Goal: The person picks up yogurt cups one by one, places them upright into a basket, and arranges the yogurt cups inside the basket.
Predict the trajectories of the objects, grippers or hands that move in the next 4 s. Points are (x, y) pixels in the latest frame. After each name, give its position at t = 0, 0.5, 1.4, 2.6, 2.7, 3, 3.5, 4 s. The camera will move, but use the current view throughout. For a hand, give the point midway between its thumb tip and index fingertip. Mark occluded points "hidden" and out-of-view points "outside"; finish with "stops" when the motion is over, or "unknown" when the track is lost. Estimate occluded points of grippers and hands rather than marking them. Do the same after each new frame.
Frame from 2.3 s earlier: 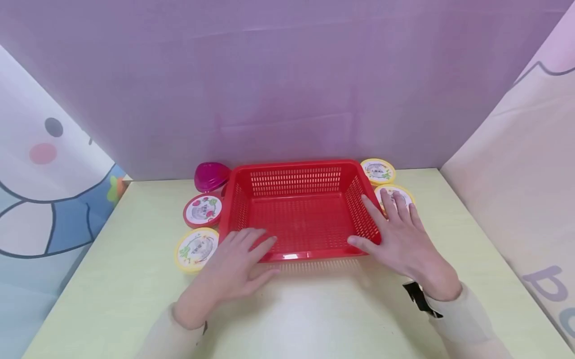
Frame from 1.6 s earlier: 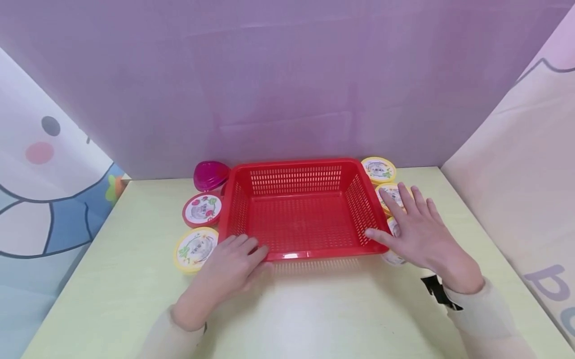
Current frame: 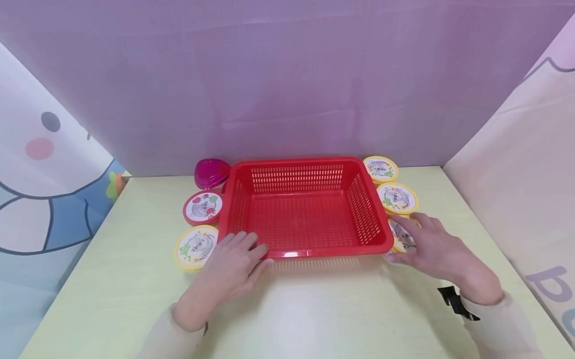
yogurt cup with yellow lid: (404, 237) (405, 238) (410, 241) (414, 212) (411, 209) (398, 204) (373, 195) (358, 190)
right hand: (384, 237) (384, 239) (393, 240) (403, 211) (400, 210) (390, 203) (363, 192) (345, 187)

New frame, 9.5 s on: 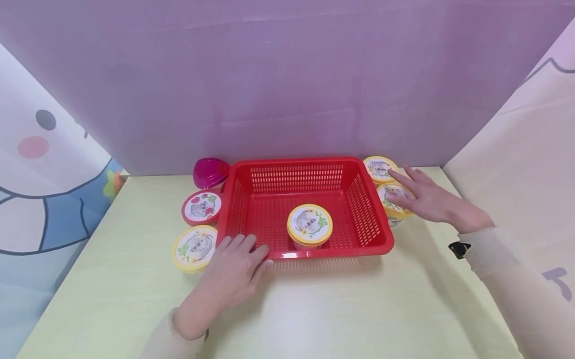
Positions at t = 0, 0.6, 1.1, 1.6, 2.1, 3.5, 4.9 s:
yogurt cup with yellow lid: (395, 202) (395, 202) (395, 203) (396, 206) (398, 208) (404, 191) (371, 188)
right hand: (387, 185) (378, 199) (375, 203) (373, 208) (379, 209) (391, 188) (360, 186)

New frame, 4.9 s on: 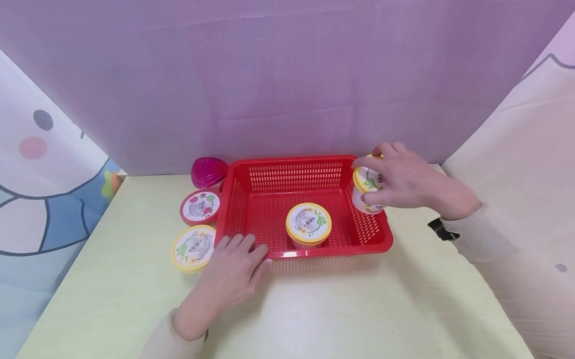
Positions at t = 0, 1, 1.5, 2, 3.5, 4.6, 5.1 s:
yogurt cup with yellow lid: (370, 185) (350, 203) (344, 209) (343, 215) (343, 223) stops
right hand: (359, 184) (337, 201) (329, 210) (327, 218) (326, 229) unknown

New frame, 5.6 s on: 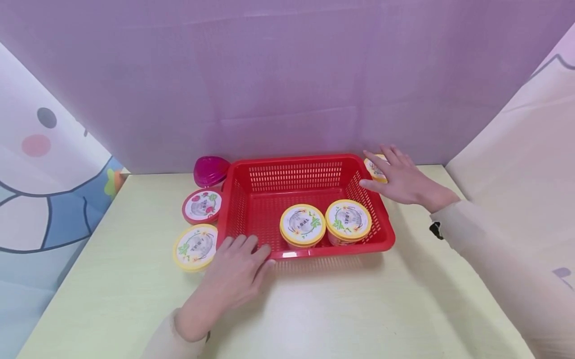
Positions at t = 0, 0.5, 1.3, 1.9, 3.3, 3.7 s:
yogurt cup with yellow lid: (381, 171) (381, 171) (379, 169) (378, 169) (391, 179) (391, 174)
right hand: (362, 168) (373, 158) (370, 165) (362, 168) (375, 175) (377, 171)

